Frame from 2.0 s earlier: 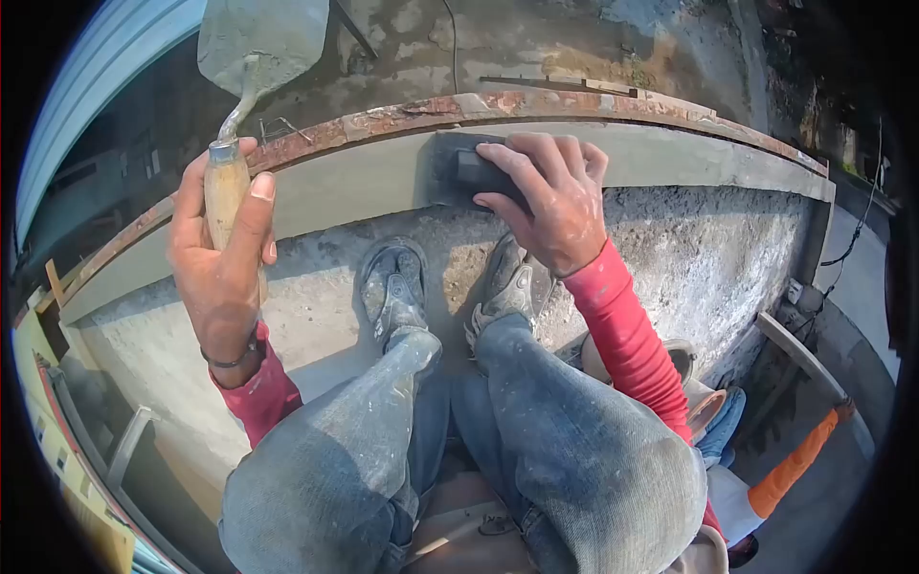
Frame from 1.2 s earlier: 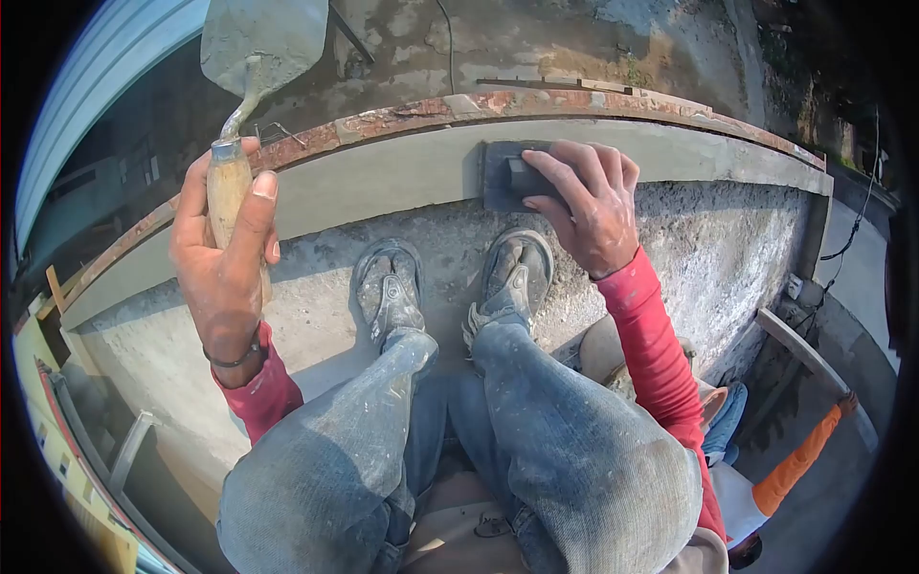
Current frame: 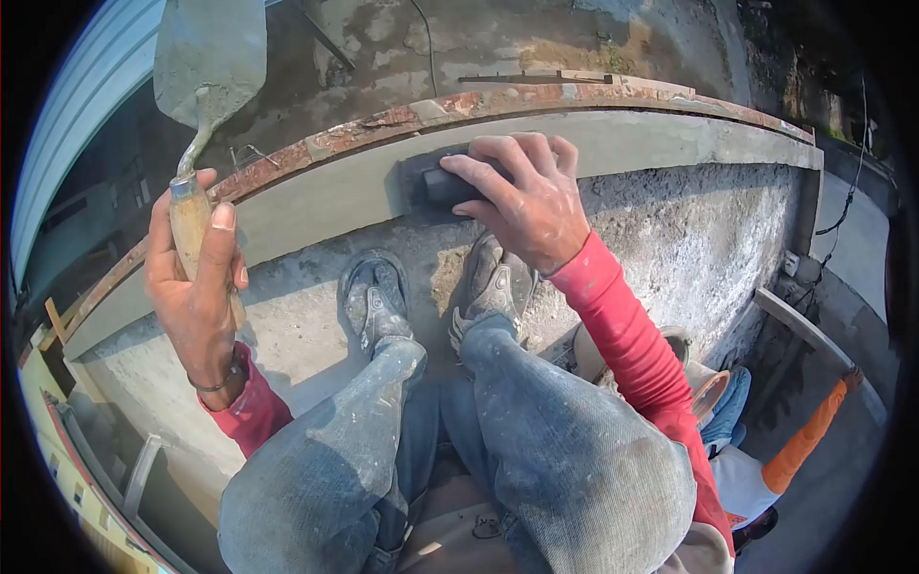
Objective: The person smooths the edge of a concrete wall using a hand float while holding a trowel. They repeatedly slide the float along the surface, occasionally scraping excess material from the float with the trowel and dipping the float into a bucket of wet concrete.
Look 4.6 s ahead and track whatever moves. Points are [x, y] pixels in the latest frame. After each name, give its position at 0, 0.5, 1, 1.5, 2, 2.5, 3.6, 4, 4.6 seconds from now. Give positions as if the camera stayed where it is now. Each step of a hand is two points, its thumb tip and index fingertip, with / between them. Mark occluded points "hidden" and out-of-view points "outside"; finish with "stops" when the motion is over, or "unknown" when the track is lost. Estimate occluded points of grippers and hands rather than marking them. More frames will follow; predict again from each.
steel trowel with wooden handle: [207, 106] [181, 123] [180, 144] [195, 145] [208, 118] [265, 101] [368, 55] [354, 66] [338, 69]
black rectangular hand float: [451, 182] [305, 200] [625, 94] [390, 135] [410, 120] [679, 71] [601, 140] [573, 133] [608, 147]
left hand: [219, 204]/[208, 174] [203, 216]/[193, 181] [209, 236]/[195, 204] [220, 234]/[203, 207] [219, 210]/[208, 180] [266, 207]/[248, 177] [346, 179]/[321, 134] [332, 178]/[314, 136] [322, 176]/[305, 136]
right hand: [467, 209]/[452, 157] [317, 223]/[297, 181] [635, 98]/[637, 56] [354, 135]/[356, 127] [378, 108]/[373, 106] [688, 52]/[666, 30] [615, 166]/[591, 112] [582, 164]/[563, 109] [620, 173]/[603, 118]

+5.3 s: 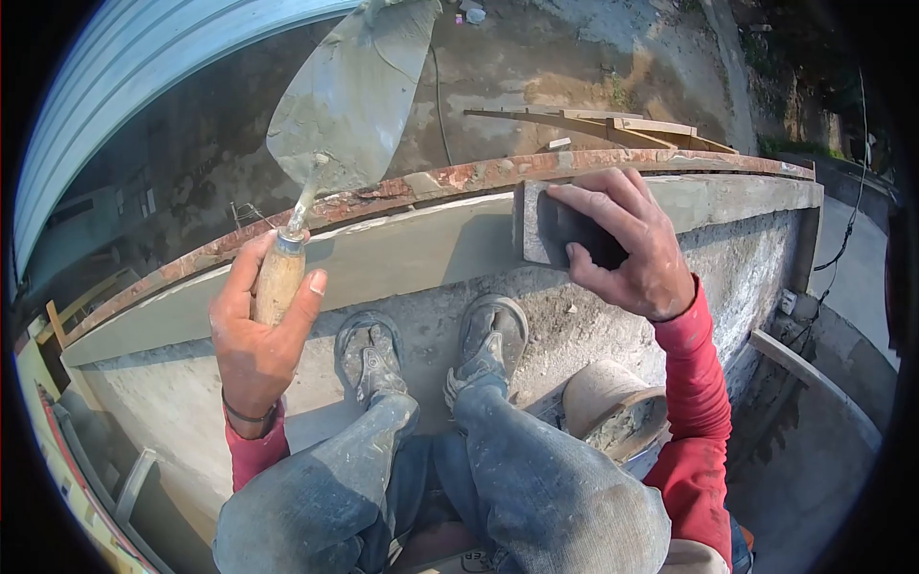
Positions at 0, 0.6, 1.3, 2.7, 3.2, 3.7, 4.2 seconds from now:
steel trowel with wooden handle: [319, 164] [309, 161] [310, 164] [380, 163] [349, 159] [333, 162] [335, 159]
black rectangular hand float: [569, 225] [628, 177] [622, 179] [636, 196] [565, 260] [552, 209] [459, 291]
left hand: [315, 278]/[294, 236] [303, 271]/[285, 233] [303, 275]/[285, 235] [358, 285]/[334, 236] [338, 269]/[308, 226] [319, 276]/[301, 230] [327, 273]/[303, 230]
right hand: [580, 250]/[558, 186] [608, 166]/[591, 155] [626, 184]/[612, 132] [645, 221]/[631, 160] [579, 281]/[558, 234] [561, 236]/[556, 179] [475, 315]/[457, 264]

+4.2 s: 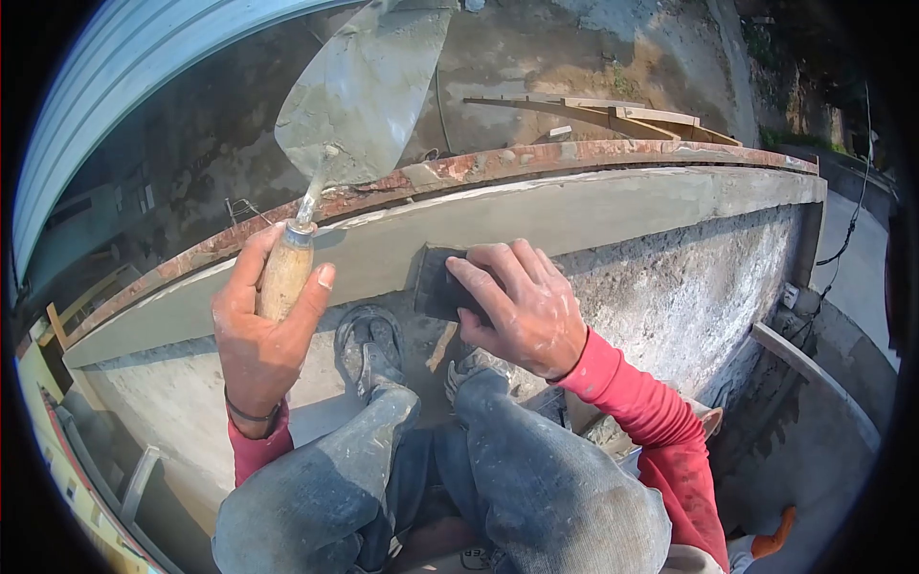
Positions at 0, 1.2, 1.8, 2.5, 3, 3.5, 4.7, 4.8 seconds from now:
steel trowel with wooden handle: [329, 154] [264, 162] [275, 161] [300, 154] [295, 159] [285, 171] [267, 169] [259, 175]
black rectangular hand float: [459, 287] [604, 135] [628, 155] [511, 189] [576, 185] [501, 232] [424, 266] [551, 226]
left hand: [323, 272]/[297, 228] [272, 276]/[251, 238] [280, 272]/[261, 231] [295, 272]/[274, 229] [286, 272]/[265, 228] [287, 299]/[262, 251] [267, 289]/[245, 245] [269, 299]/[249, 256]
right hand: [476, 311]/[458, 260] [605, 99]/[569, 77] [602, 155]/[593, 143] [484, 181]/[476, 166] [585, 210]/[581, 155] [510, 258]/[509, 207] [428, 292]/[428, 245] [553, 248]/[561, 203]

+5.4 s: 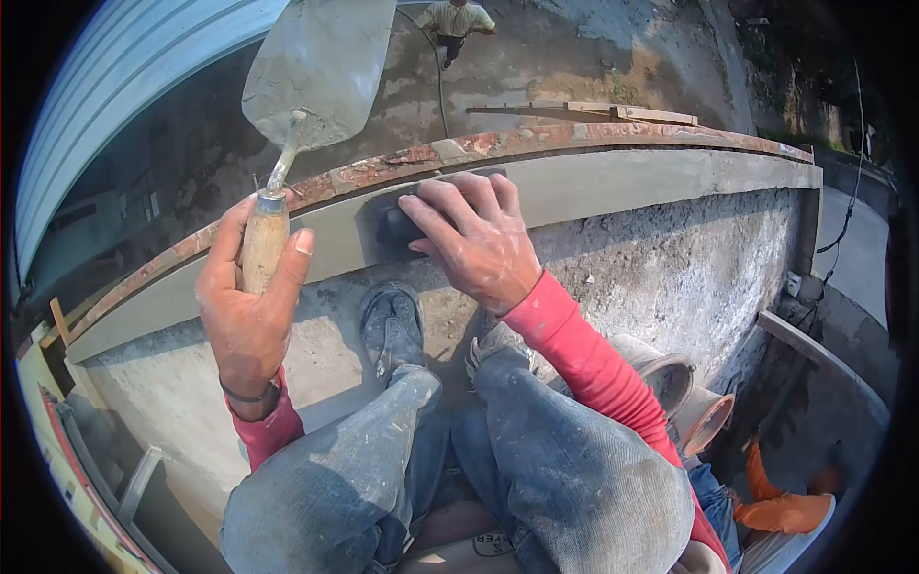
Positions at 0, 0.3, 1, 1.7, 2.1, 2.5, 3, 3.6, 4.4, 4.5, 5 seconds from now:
steel trowel with wooden handle: [297, 125] [281, 139] [308, 118] [291, 125] [281, 133] [264, 136] [257, 130] [253, 141] [241, 132] [245, 119] [255, 112]
black rectangular hand float: [409, 222] [612, 184] [560, 205] [619, 170] [583, 180] [519, 189] [484, 186] [583, 145] [559, 133] [492, 137] [633, 145]
left hand: [296, 234]/[276, 195] [286, 249]/[266, 209] [308, 243]/[282, 203] [292, 232]/[274, 197] [288, 243]/[265, 208] [278, 257]/[244, 216] [272, 246]/[244, 214] [268, 246]/[244, 217] [253, 216]/[232, 191] [255, 202]/[232, 179] [258, 197]/[240, 174]
right hand: [441, 243]/[430, 197] [606, 204]/[612, 162] [563, 227]/[555, 182] [614, 185]/[629, 150] [582, 193]/[599, 159] [524, 211]/[530, 165] [494, 204]/[487, 158] [591, 160]/[589, 117] [529, 125]/[529, 122] [469, 124]/[471, 124] [620, 137]/[612, 131]

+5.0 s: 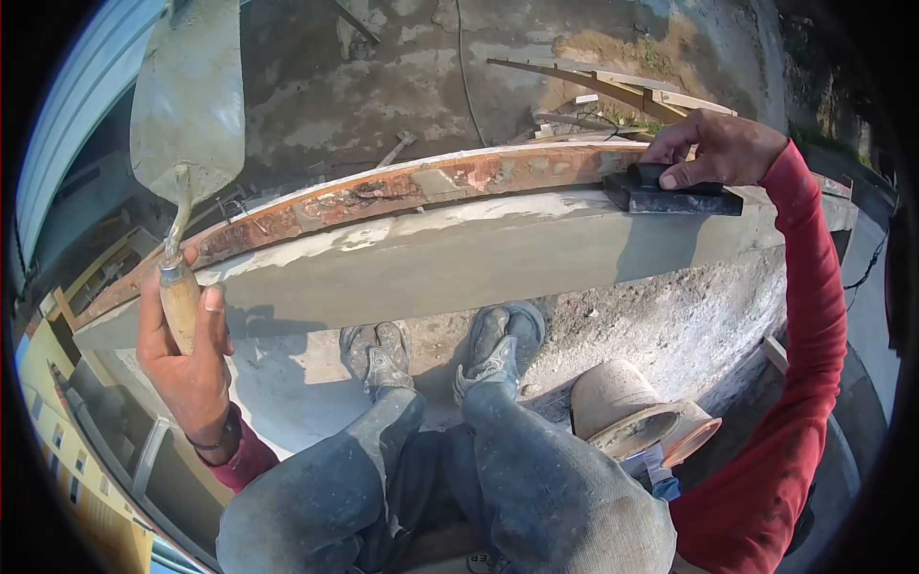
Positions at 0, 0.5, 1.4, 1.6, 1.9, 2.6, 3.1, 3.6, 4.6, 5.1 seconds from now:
steel trowel with wooden handle: [184, 172] [172, 204] [131, 384] [141, 374] [129, 387] [155, 443] [197, 418] [190, 415] [204, 419] [206, 421]
black rectangular hand float: [675, 194] [677, 236] [361, 306] [650, 235] [331, 345] [205, 337] [119, 346] [115, 351] [126, 354] [122, 333]
left hand: [205, 286]/[184, 250] [222, 343]/[190, 293] [205, 426]/[158, 388] [210, 421]/[169, 385] [210, 433]/[166, 390] [186, 456]/[179, 449] [222, 435]/[218, 432] [214, 431]/[210, 427] [229, 438]/[225, 433] [229, 439]/[227, 433]
right hand: [661, 186]/[651, 164] [674, 253]/[699, 207] [364, 313]/[348, 277] [646, 219]/[672, 195] [313, 331]/[280, 303] [225, 338]/[183, 331] [121, 347]/[107, 339] [115, 349]/[102, 345] [128, 354]/[115, 349] [128, 337]/[113, 327]

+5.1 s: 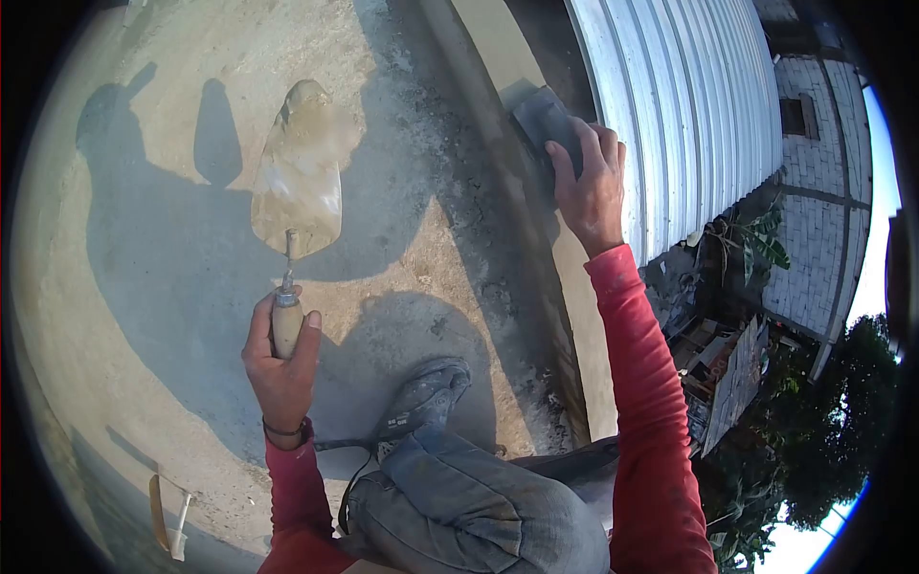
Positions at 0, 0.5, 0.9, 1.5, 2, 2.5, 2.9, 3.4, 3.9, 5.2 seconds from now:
steel trowel with wooden handle: [292, 227] [317, 229] [321, 235] [335, 250] [383, 267] [401, 278] [367, 263] [362, 259] [372, 258] [441, 274]
black rectangular hand float: [553, 129] [548, 102] [559, 141] [514, 82] [558, 248] [526, 290] [582, 167] [590, 198] [575, 227] [575, 191]
left hand: [309, 320]/[294, 295] [328, 319]/[314, 296] [329, 325]/[317, 302] [346, 340]/[328, 318] [381, 350]/[360, 322] [388, 362]/[370, 330] [365, 348]/[344, 318] [362, 345]/[346, 319] [370, 342]/[349, 311] [423, 351]/[406, 320]
right hand: [550, 146]/[572, 121] [547, 112]/[574, 96] [556, 153]/[584, 138] [515, 104]/[547, 86] [552, 271]/[589, 238] [544, 310]/[530, 263] [600, 181]/[579, 147] [598, 219]/[602, 175] [564, 236]/[587, 209] [566, 197]/[603, 170]

